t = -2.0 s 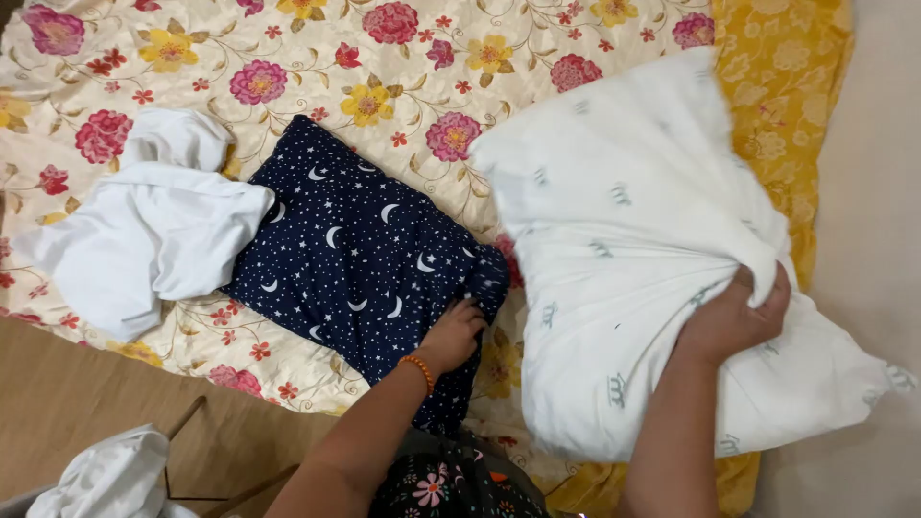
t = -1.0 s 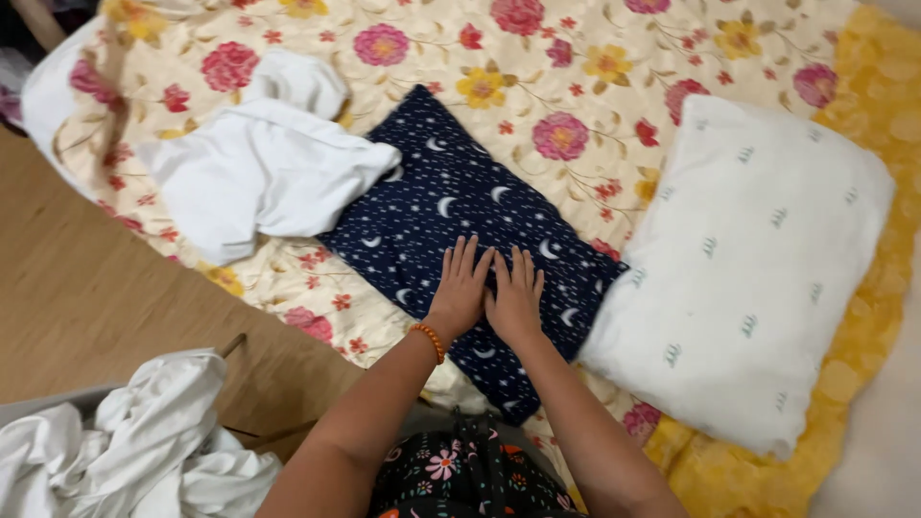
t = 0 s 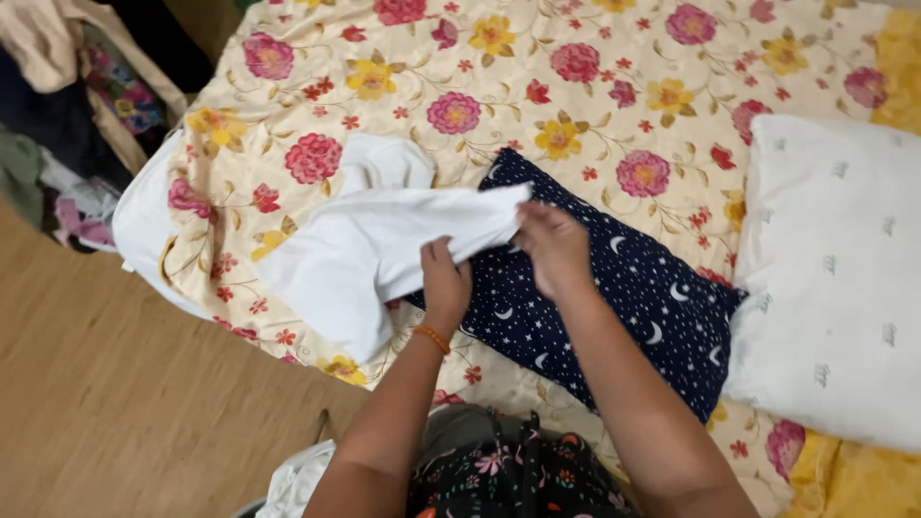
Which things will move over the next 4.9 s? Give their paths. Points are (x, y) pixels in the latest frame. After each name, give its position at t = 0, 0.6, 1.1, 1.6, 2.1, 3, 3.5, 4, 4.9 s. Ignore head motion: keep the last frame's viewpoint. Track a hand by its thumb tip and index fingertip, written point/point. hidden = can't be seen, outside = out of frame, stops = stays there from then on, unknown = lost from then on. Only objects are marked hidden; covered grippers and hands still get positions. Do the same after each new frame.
plain white pillowcase: (381, 252) (588, 243) (729, 272) (614, 278) (579, 277) (558, 124) (553, 229) (542, 223) (570, 205)
left hand: (469, 261)/(451, 239) (589, 304)/(584, 279) (613, 273)/(618, 257) (580, 278)/(578, 273) (554, 247)/(551, 217) (497, 227)/(494, 213) (516, 297)/(498, 280) (479, 302)/(465, 272) (466, 155)/(472, 155)
right hand: (524, 215)/(521, 208) (798, 224)/(777, 217) outside (787, 295)/(778, 276) (653, 349)/(645, 351) (732, 241)/(724, 224) (577, 316)/(569, 304) (533, 297)/(534, 275) (709, 251)/(714, 231)

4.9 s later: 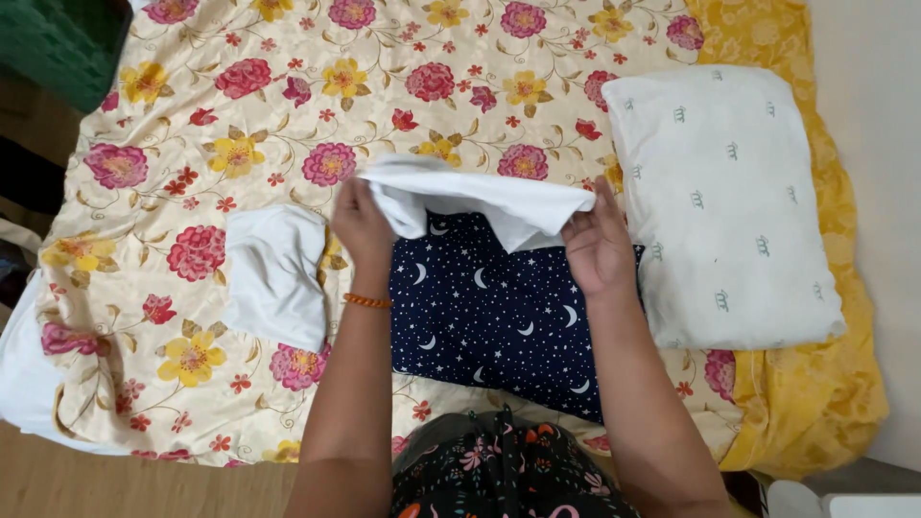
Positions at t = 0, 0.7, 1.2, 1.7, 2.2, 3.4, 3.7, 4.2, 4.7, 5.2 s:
navy moon-and-star pillow: (497, 305) (497, 305) (497, 305) (497, 305) (497, 305) (773, 204) (722, 241) (713, 225) stops
plain white pillowcase: (475, 199) (435, 216) (414, 258) (409, 263) (338, 172) (474, 194) (476, 239) (475, 262) (475, 270) (462, 270)
left hand: (361, 181)/(369, 180) (461, 278)/(456, 256) (363, 357)/(369, 344) (344, 323)/(338, 317) (250, 281)/(239, 263) (484, 294)/(482, 290) (509, 317)/(503, 312) (525, 351)/(513, 336) (550, 364)/(536, 347) (496, 390)/(483, 364)
right hand: (600, 203)/(599, 184) (470, 278)/(453, 247) (522, 265)/(524, 254) (483, 218)/(465, 226) (466, 172)/(471, 160) (768, 212)/(759, 190) (708, 317)/(725, 273) (592, 357)/(580, 332) (543, 289)/(533, 298) (545, 253)/(528, 249)

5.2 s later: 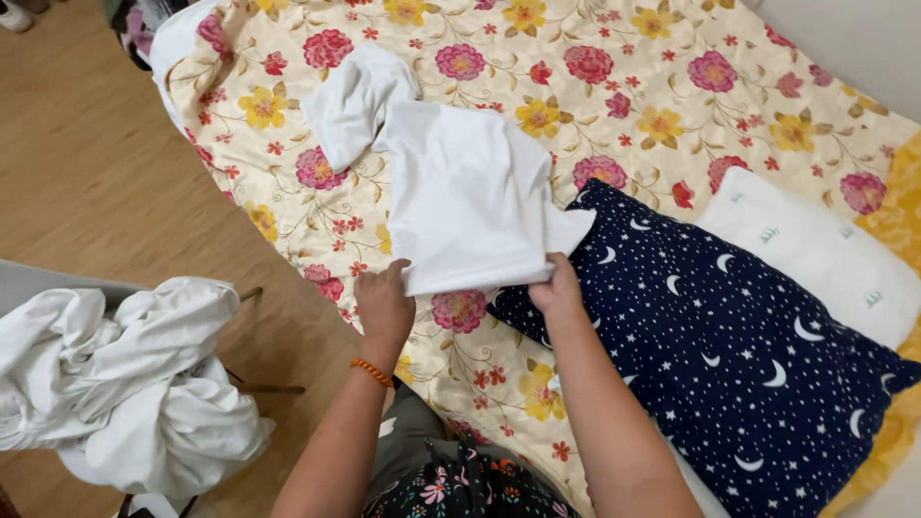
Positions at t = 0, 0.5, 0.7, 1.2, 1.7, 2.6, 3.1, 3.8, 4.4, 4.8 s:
navy moon-and-star pillow: (712, 353) (712, 353) (712, 353) (717, 351) (723, 359) (725, 393) (728, 384) (711, 375) (714, 381) (705, 375)
plain white pillowcase: (468, 199) (476, 189) (501, 153) (491, 154) (494, 153) (530, 173) (557, 192) (506, 222) (524, 234) (504, 252)
left hand: (398, 290)/(406, 261) (404, 221)/(404, 195) (444, 193)/(446, 183) (476, 211)/(473, 214) (489, 197)/(484, 195) (610, 245)/(600, 245) (589, 300)/(573, 307) (547, 323)/(549, 317) (583, 354)/(583, 334) (543, 390)/(551, 351)
right hand: (546, 252)/(538, 241) (591, 193)/(589, 190) (645, 137)/(637, 131) (572, 322)/(585, 258) (628, 285)/(620, 266) (629, 332)/(606, 315) (640, 276)/(639, 256) (590, 338)/(592, 311) (603, 348)/(600, 325) (580, 386)/(566, 367)

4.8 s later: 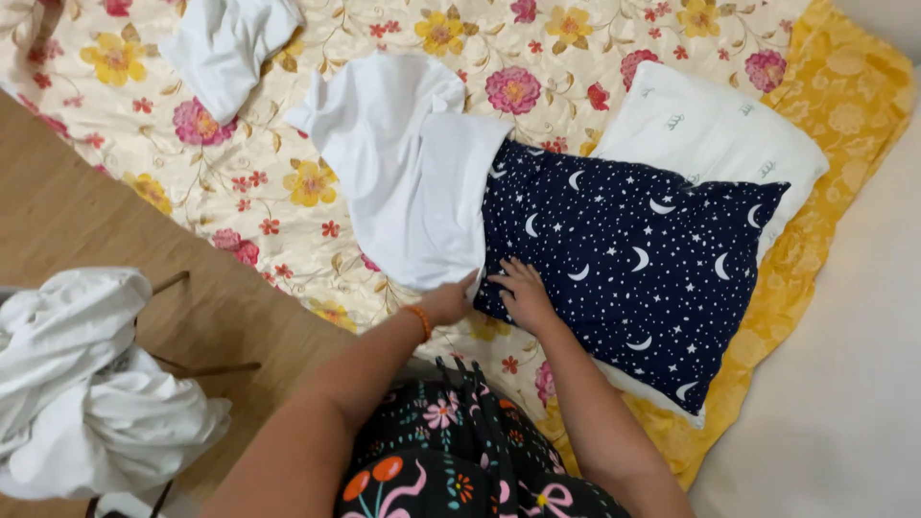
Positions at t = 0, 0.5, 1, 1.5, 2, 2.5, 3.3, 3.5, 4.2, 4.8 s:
navy moon-and-star pillow: (622, 262) (618, 275) (592, 282) (599, 280) (599, 280) (599, 280) (598, 265) (599, 269) (595, 298) (590, 307)
plain white pillowcase: (410, 170) (408, 168) (388, 168) (382, 169) (385, 154) (394, 157) (388, 144) (391, 138) (372, 148) (385, 164)
left hand: (471, 304)/(475, 265) (460, 285)/(474, 274) (424, 276)/(443, 278) (415, 268)/(434, 272) (432, 262)/(438, 264) (441, 276)/(443, 275) (423, 242)/(431, 239) (418, 229)/(426, 228) (474, 191)/(460, 160) (501, 239)/(492, 231)
right hand: (504, 293)/(489, 278) (488, 270)/(484, 261) (453, 251)/(453, 255) (475, 246)/(476, 241) (459, 184)/(440, 192) (504, 231)/(513, 226) (507, 149)/(540, 134) (492, 156)/(538, 132) (467, 264)/(478, 221) (473, 278)/(476, 255)

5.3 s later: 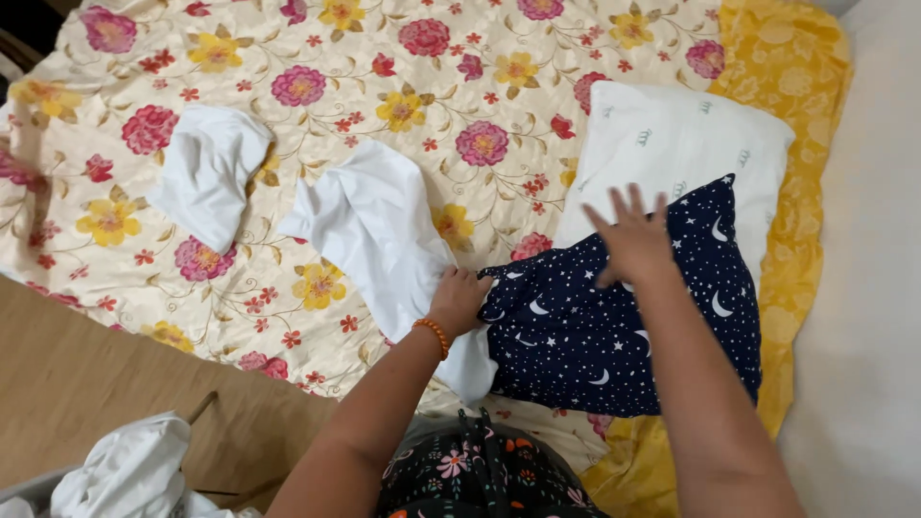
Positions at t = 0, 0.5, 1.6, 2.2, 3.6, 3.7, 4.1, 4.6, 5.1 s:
navy moon-and-star pillow: (619, 319) (590, 192) (528, 248) (538, 253) (549, 263) (547, 269) (532, 289) (532, 281) (606, 278)
plain white pillowcase: (386, 245) (329, 204) (324, 215) (327, 219) (354, 213) (352, 213) (346, 219) (353, 225) (372, 222)
left hand: (482, 324)/(486, 280) (421, 198)/(443, 172) (395, 288)/(399, 282) (389, 261)/(386, 260) (440, 255)/(440, 254) (426, 227)/(428, 221) (446, 214)/(422, 182) (428, 262)/(436, 247) (473, 192)/(466, 201)
right hand: (603, 290)/(586, 205) (645, 166)/(653, 141) (469, 290)/(462, 259) (430, 286)/(420, 247) (508, 261)/(513, 231) (509, 275)/(511, 253) (501, 322)/(503, 290) (598, 258)/(663, 223) (725, 299)/(746, 282)

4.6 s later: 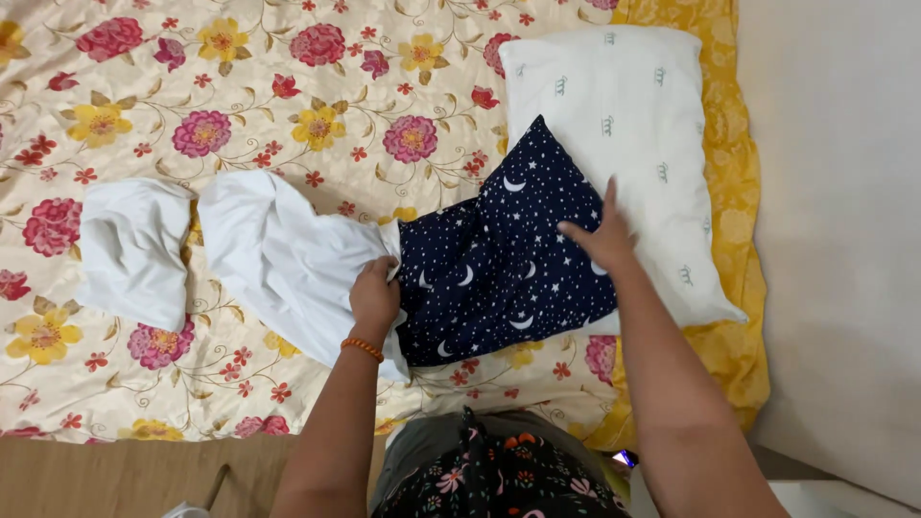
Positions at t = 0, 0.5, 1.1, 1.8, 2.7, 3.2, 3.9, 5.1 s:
navy moon-and-star pillow: (504, 262) (584, 248) (636, 250) (670, 260) (625, 253) (617, 248) (602, 244) (560, 301)
plain white pillowcase: (299, 266) (318, 262) (391, 238) (492, 201) (452, 211) (433, 216) (431, 229) (368, 210)
left hand: (392, 281)/(395, 263) (415, 200)/(411, 210) (492, 204)/(482, 210) (636, 240)/(630, 234) (501, 288)/(492, 266) (498, 298)/(487, 277) (465, 345)/(450, 325) (449, 253)/(441, 221)
right hand: (563, 227)/(619, 175) (700, 244)/(715, 219) (528, 193)/(536, 149) (602, 204)/(606, 182) (524, 278)/(525, 231) (529, 247)/(539, 208) (551, 297)/(518, 266) (591, 218)/(576, 216)

